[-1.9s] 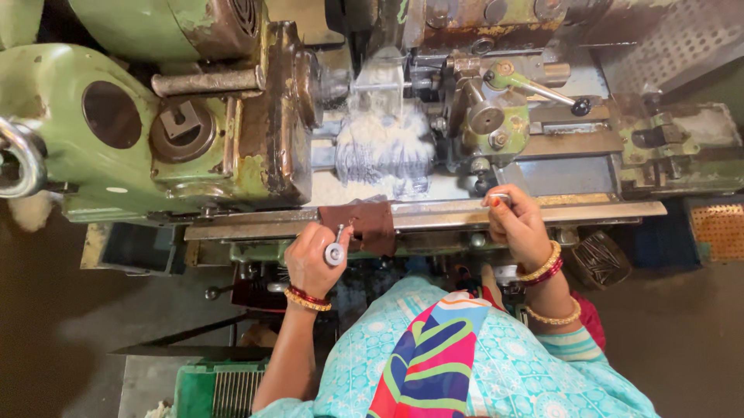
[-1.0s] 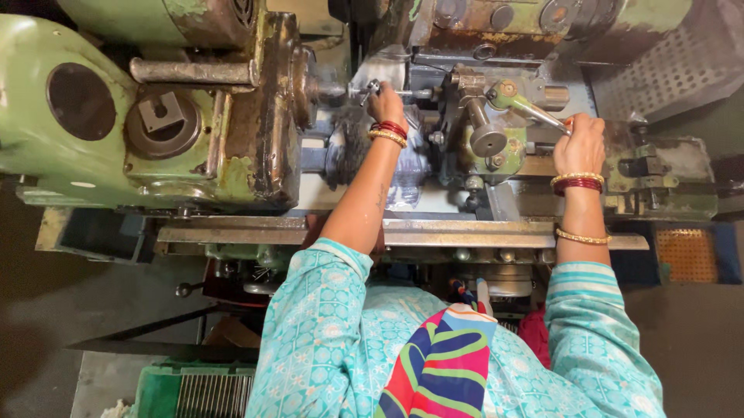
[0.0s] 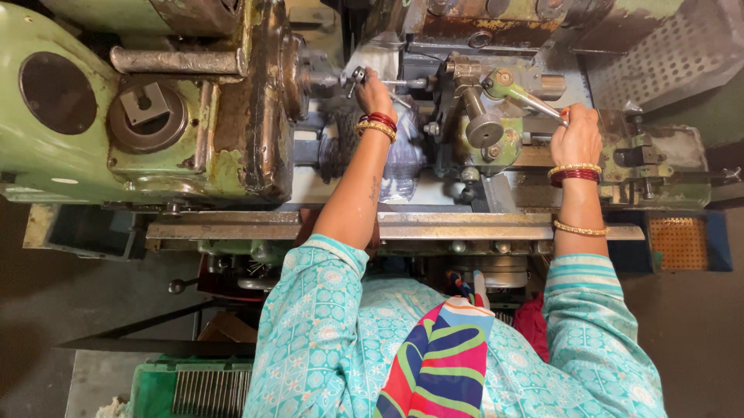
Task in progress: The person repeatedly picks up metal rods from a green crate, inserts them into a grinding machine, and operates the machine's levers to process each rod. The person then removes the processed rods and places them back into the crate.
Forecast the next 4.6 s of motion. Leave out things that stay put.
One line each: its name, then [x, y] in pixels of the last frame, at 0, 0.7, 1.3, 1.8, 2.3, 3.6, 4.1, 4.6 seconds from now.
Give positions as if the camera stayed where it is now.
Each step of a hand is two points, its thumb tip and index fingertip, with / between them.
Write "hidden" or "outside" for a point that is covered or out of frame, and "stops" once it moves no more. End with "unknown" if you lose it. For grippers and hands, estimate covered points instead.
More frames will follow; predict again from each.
steel tailstock lever with black ball knob: [535, 103] [533, 101] [531, 106] [537, 102] [534, 98] [552, 93] hidden hidden
steel rod: [389, 82] [389, 82] [379, 85] [374, 105] [379, 96] [180, 319] [241, 363] [217, 363]
steel rod: [387, 94] [385, 93] [382, 84] [376, 90] [379, 80] [381, 76] hidden hidden
round steel clamp collar with pin: [345, 79] [345, 79] [345, 84] hidden hidden [185, 299] [268, 321] [253, 317]
round steel clamp collar with pin: [359, 75] [356, 75] [353, 73] [347, 83] [345, 79] [342, 85] hidden hidden
small metal hex key: hidden hidden hidden hidden hidden hidden [289, 312] [272, 305]
left hand: [366, 67]/[368, 73] [364, 68]/[364, 76] [363, 64]/[367, 67] [351, 74]/[361, 74] [347, 66]/[359, 66] [192, 289]/[184, 291] [274, 328]/[259, 321] [257, 322]/[243, 315]
right hand: [565, 121]/[567, 113] [565, 122]/[566, 113] [560, 129]/[560, 130] [572, 120]/[571, 111] [562, 126]/[564, 119] [432, 272]/[432, 265] [290, 306]/[290, 312] [279, 305]/[281, 309]

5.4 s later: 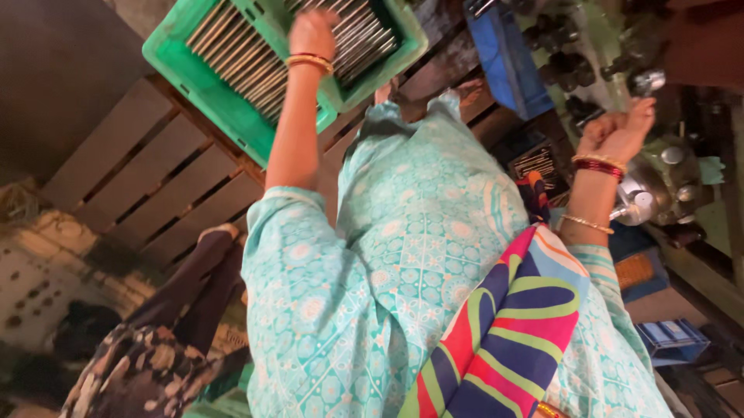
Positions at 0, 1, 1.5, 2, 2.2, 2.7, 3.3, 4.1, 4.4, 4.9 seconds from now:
steel rod: hidden hidden [293, 91] [361, 40] [361, 40] [358, 19] [335, 48] [495, 64] [514, 121] [580, 147]
round steel clamp collar with pin: [649, 81] [638, 69] [646, 60] [622, 59] [609, 58] [623, 88] [594, 89] [537, 50] [539, 72] [549, 124]
small metal hex key: [643, 100] [634, 88] [641, 78] [618, 77] [607, 76] [619, 105] [589, 107] [530, 98] [522, 119] [691, 128]
left hand: [320, 24]/[326, 22] [323, 103]/[323, 97] [278, 76]/[279, 63] [285, 54]/[298, 48] [281, 48]/[281, 46] [357, 24]/[358, 10] [341, 58]/[333, 43] [481, 68]/[497, 31] [529, 96]/[552, 60] [567, 152]/[577, 138]
right hand: [656, 100]/[638, 102] [649, 91]/[630, 93] [654, 82]/[635, 86] [627, 78]/[612, 84] [618, 77]/[602, 84] [631, 105]/[613, 112] [603, 107]/[587, 111] [548, 74]/[533, 83] [543, 93]/[530, 99] [556, 121]/[542, 138]

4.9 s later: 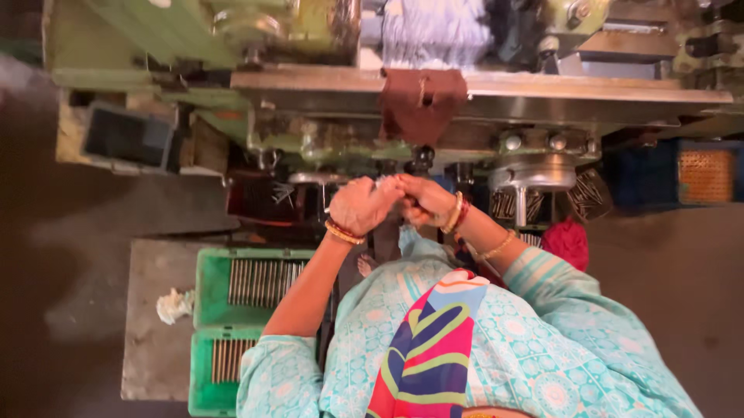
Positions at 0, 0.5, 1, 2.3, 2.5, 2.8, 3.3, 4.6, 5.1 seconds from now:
steel rod: [370, 192] [474, 82] outside outside outside outside outside outside outside
round steel clamp collar with pin: [385, 185] [520, 112] outside outside outside outside outside stops
small metal hex key: [474, 115] [582, 22] outside outside hidden hidden hidden hidden hidden
left hand: [399, 191]/[392, 181] [501, 118]/[480, 123] outside outside outside outside outside outside outside
right hand: [399, 176]/[401, 190] [473, 123]/[484, 149] outside outside outside outside outside outside [615, 139]/[613, 139]

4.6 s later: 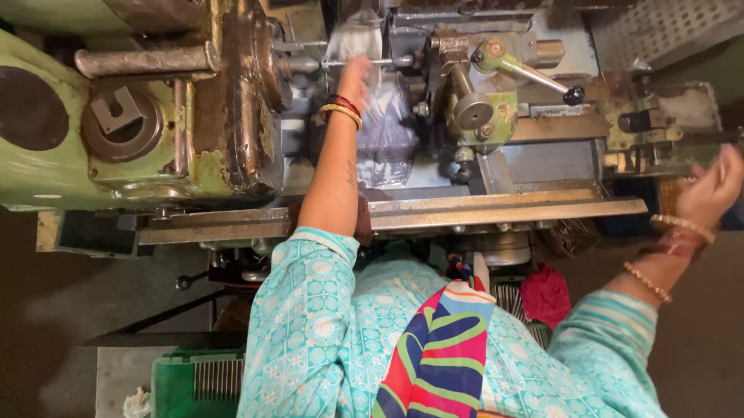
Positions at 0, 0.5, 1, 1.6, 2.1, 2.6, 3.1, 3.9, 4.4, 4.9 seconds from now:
steel rod: hidden [330, 109] [211, 298] [231, 344] [258, 314] [279, 317] hidden hidden hidden hidden
round steel clamp collar with pin: hidden hidden [215, 291] [253, 333] [260, 300] [362, 229] [358, 216] [355, 223] [355, 224] [346, 229]
small metal hex key: hidden hidden hidden [271, 323] [329, 274] [381, 230] [378, 215] [378, 222] [376, 223] [367, 228]
left hand: [365, 59]/[367, 63] [342, 114]/[320, 87] [222, 279]/[209, 283] [262, 325]/[249, 320] [272, 312]/[257, 305] [276, 319]/[279, 315] [260, 361]/[260, 357] [300, 326]/[303, 328] [279, 357]/[281, 347] [280, 356]/[281, 355]
right hand: [707, 159]/[715, 142] [573, 224]/[573, 222] [357, 272]/[355, 270] [265, 317]/[270, 325] [292, 272]/[294, 275] [379, 225]/[383, 228] [377, 214]/[380, 216] [377, 219]/[380, 221] [376, 218]/[378, 221] [368, 223]/[371, 226]

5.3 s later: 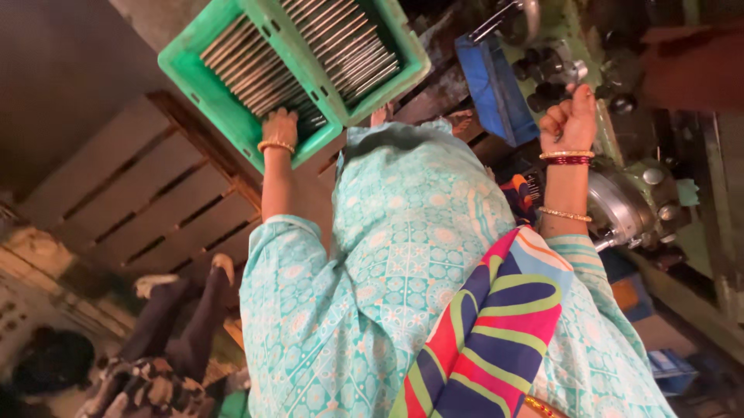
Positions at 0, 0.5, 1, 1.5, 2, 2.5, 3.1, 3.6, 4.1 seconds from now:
steel rod: hidden [288, 145] [254, 94] [584, 99] outside outside outside outside outside
round steel clamp collar with pin: [578, 71] [555, 71] [552, 53] [592, 44] outside outside outside outside outside
small metal hex key: [575, 89] [549, 88] [535, 70] [493, 83] [536, 122] outside outside hidden hidden
left hand: [291, 118]/[293, 115] [282, 138]/[282, 134] [232, 36]/[243, 46] [491, 55]/[504, 14] [561, 91]/[562, 79] [709, 184]/[699, 172] outside outside outside
right hand: [589, 85]/[576, 90] [562, 83]/[549, 89] [543, 62]/[530, 70] [504, 50]/[493, 58] [551, 77]/[540, 88] [605, 155]/[607, 179] outside outside outside

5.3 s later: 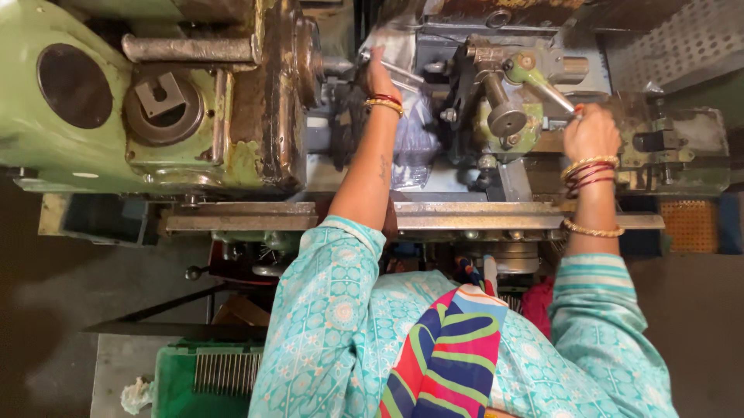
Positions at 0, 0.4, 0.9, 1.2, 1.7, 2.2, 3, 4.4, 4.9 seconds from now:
steel tailstock lever with black ball knob: [551, 93] [558, 85] [559, 84] [564, 82] [575, 87] [575, 87] hidden hidden hidden
steel rod: [395, 81] [390, 95] [387, 75] [392, 71] [405, 109] [349, 113] [264, 316] [294, 314] hidden
steel rod: [394, 69] [384, 86] [395, 66] [398, 62] [402, 64] [402, 64] hidden hidden hidden
round steel clamp collar with pin: hidden hidden hidden hidden hidden [364, 104] [273, 301] [365, 251] [353, 253]
round steel clamp collar with pin: [365, 55] [358, 73] [363, 65] [365, 62] [368, 64] [368, 64] hidden hidden hidden
small metal hex key: hidden hidden hidden hidden hidden hidden [297, 284] [381, 254] [370, 255]
left hand: [376, 46]/[380, 51] [369, 61]/[375, 80] [364, 58]/[377, 58] [362, 55]/[374, 54] [411, 85]/[410, 94] [364, 115]/[346, 103] [275, 306]/[262, 301] [282, 323]/[286, 322] [281, 387]/[280, 376]
right hand: [581, 116]/[582, 111] [592, 103]/[594, 95] [592, 104]/[591, 98] [587, 115]/[591, 105] [737, 188]/[733, 179] [597, 228]/[594, 222] [299, 281]/[298, 286] [382, 251]/[384, 256] [370, 252]/[372, 256]

